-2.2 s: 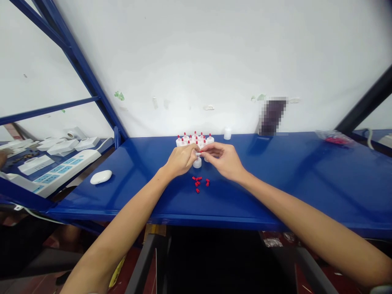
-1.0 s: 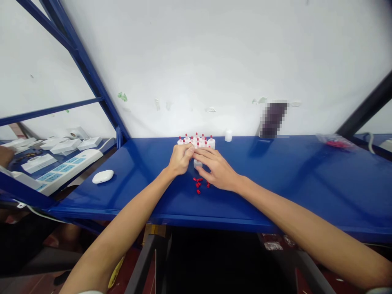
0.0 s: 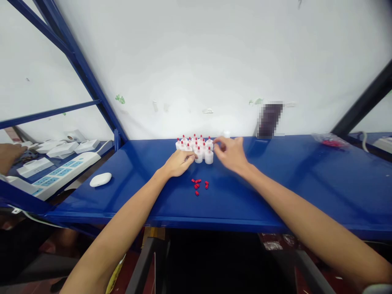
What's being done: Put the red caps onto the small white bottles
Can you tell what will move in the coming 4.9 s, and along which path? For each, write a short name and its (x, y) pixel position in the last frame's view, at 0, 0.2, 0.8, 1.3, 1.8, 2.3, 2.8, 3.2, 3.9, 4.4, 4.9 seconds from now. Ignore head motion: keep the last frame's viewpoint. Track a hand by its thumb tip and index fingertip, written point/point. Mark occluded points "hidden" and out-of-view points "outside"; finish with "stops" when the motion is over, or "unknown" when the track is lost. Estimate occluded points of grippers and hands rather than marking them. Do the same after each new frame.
small white bottle: (227, 135) (227, 136) (227, 156) stops
small red cap: (207, 183) (207, 183) (207, 183) (207, 183) (197, 158) hidden hidden hidden hidden hidden hidden
small red cap: (199, 180) (199, 180) (199, 180) (199, 180) (199, 180) (199, 180) (199, 180) (199, 180) (199, 180) (199, 180) (197, 162)
left hand: (194, 157)/(197, 161) (195, 158)/(196, 164) (195, 155)/(194, 164) (191, 150)/(196, 162) (200, 160)/(203, 154) (196, 157)/(195, 152) (193, 154)/(195, 152) (193, 155)/(191, 151) (186, 143)/(183, 142) (185, 145)/(188, 149) (196, 157)/(202, 152)
right hand: (215, 146)/(211, 145) (228, 137)/(226, 132) (232, 162)/(224, 149) (210, 183)/(206, 189) (198, 165)/(194, 164) (198, 170)/(188, 168) (197, 171)/(184, 162) (196, 171)/(184, 165) (206, 170)/(198, 169) (202, 181)/(198, 181) (200, 166)/(197, 165)

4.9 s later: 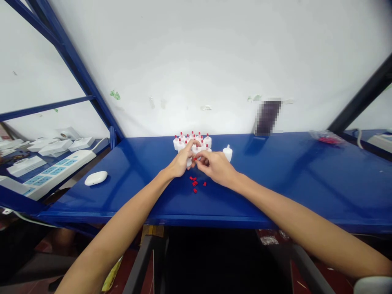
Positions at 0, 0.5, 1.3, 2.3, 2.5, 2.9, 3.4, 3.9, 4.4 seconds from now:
small red cap: (195, 159) hidden hidden (201, 149) hidden hidden hidden hidden hidden
left hand: (194, 154)/(201, 149) (196, 159)/(201, 150) (186, 145)/(184, 140) (191, 141)/(198, 147) (182, 138)/(189, 147) (183, 139)/(188, 151) (188, 141)/(192, 154) (194, 148)/(195, 156) (194, 149)/(197, 159)
right hand: (198, 163)/(195, 162) (198, 161)/(193, 155) (188, 165)/(193, 144) (196, 153)/(197, 148) (201, 157)/(202, 154) (201, 164)/(199, 156) (203, 162)/(201, 154) (203, 164)/(201, 155) (207, 185)/(203, 186)

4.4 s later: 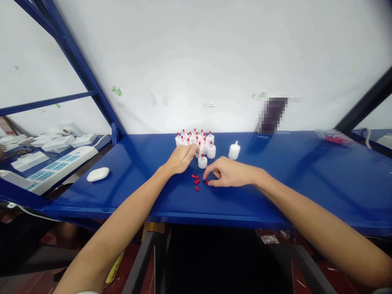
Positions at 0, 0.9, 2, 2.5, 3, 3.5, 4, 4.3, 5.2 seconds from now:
small white bottle: (234, 151) (234, 151) hidden (235, 149) (208, 155) (202, 155) (191, 149) (192, 150) (196, 155)
small white bottle: (202, 162) (202, 162) (204, 156) (207, 152) (207, 152) (207, 152) (207, 152) (207, 152) hidden
small red cap: (206, 182) (201, 158) hidden hidden hidden hidden hidden hidden hidden
small red cap: (197, 177) (197, 177) (197, 177) (197, 177) (197, 177) (197, 177) (197, 177) (198, 177) (203, 154)
left hand: (197, 146)/(199, 156) (203, 158)/(201, 150) (200, 159)/(202, 163) (201, 155)/(204, 158) (200, 145)/(209, 138) (208, 148)/(210, 149) (192, 143)/(194, 151) (192, 145)/(196, 152) (198, 154)/(200, 157)
right hand: (210, 183)/(206, 184) (204, 162)/(201, 157) (216, 145)/(208, 140) (230, 153)/(227, 138) (205, 161)/(203, 144) (197, 164)/(194, 141) (203, 173)/(198, 172) (200, 175)/(197, 176) (206, 156)/(202, 157)

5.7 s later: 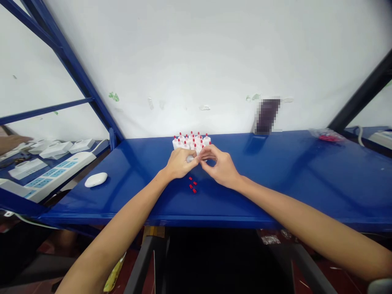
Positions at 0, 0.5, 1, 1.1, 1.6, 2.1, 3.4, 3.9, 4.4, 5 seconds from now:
small white bottle: (192, 158) (185, 156) (178, 154) (179, 153) (185, 152) (194, 155) (189, 158) (179, 154) (188, 153) (174, 146)
small red cap: (190, 178) (190, 178) (190, 178) (190, 178) (194, 173) (199, 161) hidden hidden hidden hidden
left hand: (200, 158)/(193, 164) (195, 149)/(191, 163) (178, 139)/(185, 150) (179, 139)/(185, 150) (186, 145)/(191, 150) (202, 160)/(201, 153) (191, 143)/(196, 138) (175, 134)/(183, 135) (192, 142)/(189, 140) (176, 135)/(178, 142)
right hand: (201, 162)/(200, 156) (200, 166)/(188, 159) (202, 170)/(190, 162) (200, 173)/(188, 168) (197, 175)/(194, 178) (200, 165)/(200, 160) (200, 164)/(189, 155) (202, 166)/(193, 161) (198, 168)/(190, 163) (196, 183)/(191, 181)

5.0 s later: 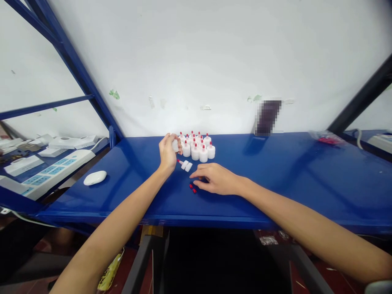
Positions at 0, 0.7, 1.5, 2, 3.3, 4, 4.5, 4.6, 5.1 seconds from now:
small white bottle: (175, 145) (173, 147) (185, 155) (188, 160) hidden hidden hidden hidden hidden
small white bottle: (186, 166) (191, 166) (196, 160) (200, 163) (197, 163) (195, 160) (191, 156) stops
left hand: (177, 134)/(178, 141) (174, 136)/(178, 145) (194, 154)/(192, 162) (199, 159)/(198, 164) (193, 150)/(193, 154) (192, 152)/(192, 153) (191, 156)/(190, 149) (189, 154)/(189, 147) (185, 145)/(189, 146)
right hand: (196, 182)/(191, 181) (200, 174)/(191, 174) (205, 171)/(195, 168) (211, 169)/(207, 174) (205, 161)/(198, 159) (204, 164)/(194, 159) (195, 186)/(197, 183) (193, 187)/(192, 181) (194, 184)/(190, 186)

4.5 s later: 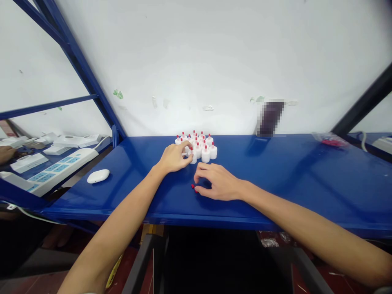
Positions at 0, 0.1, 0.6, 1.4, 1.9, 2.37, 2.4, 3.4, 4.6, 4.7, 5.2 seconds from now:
small white bottle: hidden hidden hidden (202, 156) (187, 154) (200, 155) (200, 155) (200, 163) (205, 161) (206, 160) (199, 165)
small red cap: (193, 185) (193, 185) (193, 185) (200, 163) hidden hidden hidden hidden hidden hidden hidden
small red cap: (196, 190) (196, 190) (196, 190) (196, 190) (195, 190) (202, 161) (202, 161) (201, 154) hidden hidden hidden
left hand: (192, 156)/(192, 149) (191, 154)/(191, 147) (188, 145)/(191, 146) (202, 164)/(210, 155) (194, 158)/(196, 150) (202, 159)/(207, 156) (203, 159)/(208, 155) (199, 151)/(205, 150) (188, 154)/(188, 141) (188, 155)/(189, 142) (188, 150)/(180, 141)
right hand: (197, 186)/(198, 183) (194, 186)/(193, 181) (196, 184)/(191, 186) (201, 167)/(200, 167) (195, 194)/(195, 192) (200, 165)/(198, 164) (200, 165)/(197, 163) (201, 160)/(200, 158) (204, 165)/(202, 166) (204, 164)/(203, 165) (200, 168)/(201, 167)

